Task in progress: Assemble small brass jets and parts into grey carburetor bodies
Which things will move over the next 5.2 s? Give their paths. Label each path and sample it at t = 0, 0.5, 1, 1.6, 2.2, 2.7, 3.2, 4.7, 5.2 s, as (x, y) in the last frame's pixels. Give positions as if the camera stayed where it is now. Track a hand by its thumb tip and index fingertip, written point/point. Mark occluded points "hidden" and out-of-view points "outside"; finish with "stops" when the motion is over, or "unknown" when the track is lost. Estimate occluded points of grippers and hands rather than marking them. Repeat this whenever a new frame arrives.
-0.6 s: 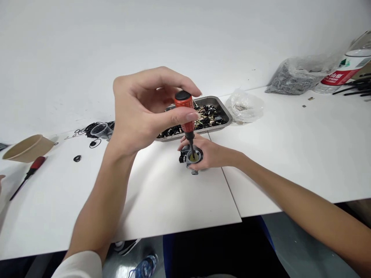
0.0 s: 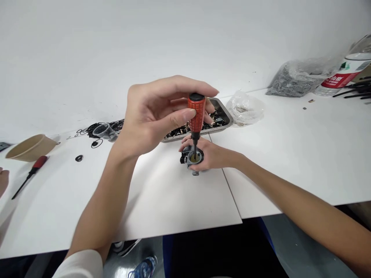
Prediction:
red-handled screwdriver: (196, 124) (190, 122) (189, 122) (194, 127) (188, 121) (187, 122) (190, 120) (185, 123) (186, 121)
left hand: (201, 119)/(223, 92) (202, 119)/(202, 86) (197, 120)/(203, 79) (207, 132)/(226, 99) (203, 110)/(180, 97) (198, 112)/(193, 97) (204, 109)/(192, 102) (201, 111)/(204, 97) (202, 114)/(177, 106)

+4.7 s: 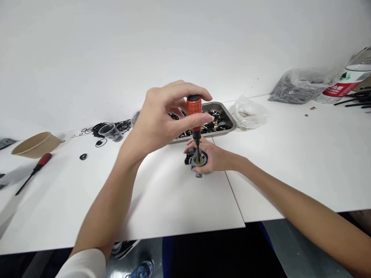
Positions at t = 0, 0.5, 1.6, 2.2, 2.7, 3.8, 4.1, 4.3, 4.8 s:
red-handled screwdriver: (196, 126) (196, 124) (203, 134) (195, 126) (198, 124) (202, 125) (199, 123) (197, 126) (197, 131)
left hand: (212, 116)/(215, 102) (212, 118)/(187, 109) (211, 139)/(230, 115) (210, 120)/(215, 103) (209, 112)/(214, 99) (218, 121)/(209, 112) (215, 116)/(220, 94) (213, 105)/(209, 114) (220, 87)/(191, 112)

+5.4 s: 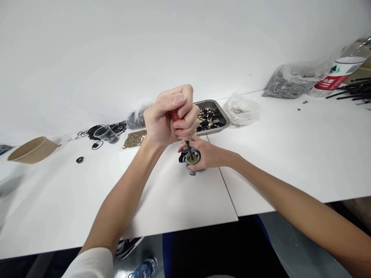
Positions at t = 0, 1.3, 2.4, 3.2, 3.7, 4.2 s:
red-handled screwdriver: (181, 129) (177, 128) (167, 148) (169, 148) (170, 149) (186, 147)
grey carburetor body: (191, 157) (190, 157) (188, 159) (282, 140) (310, 128) (310, 133)
left hand: (190, 90)/(177, 114) (171, 83)/(166, 113) (144, 136)/(139, 149) (140, 138)/(136, 150) (140, 138)/(137, 150) (165, 140)/(171, 148)
right hand: (189, 168)/(179, 153) (188, 168)/(180, 153) (183, 170)/(190, 155) (283, 142)/(285, 132) (311, 128)/(316, 121) (296, 116)/(290, 111)

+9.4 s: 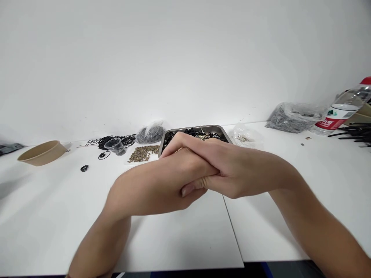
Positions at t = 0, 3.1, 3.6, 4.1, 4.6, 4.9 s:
right hand: (196, 178)/(164, 164) (209, 206)/(187, 186) (214, 209)/(192, 189) (212, 204)/(188, 190) (203, 193)/(182, 179) (195, 183)/(181, 167)

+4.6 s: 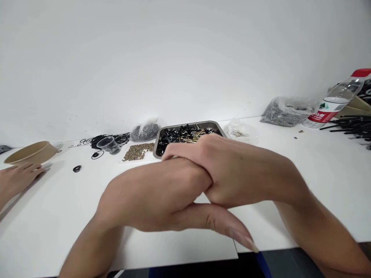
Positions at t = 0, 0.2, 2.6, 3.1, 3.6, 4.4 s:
grey carburetor body: hidden hidden (80, 168) (80, 168) (80, 168) (84, 160)
left hand: (262, 238)/(198, 208) (248, 203)/(194, 206) unknown
right hand: (195, 192)/(174, 178) (188, 181)/(173, 166) unknown

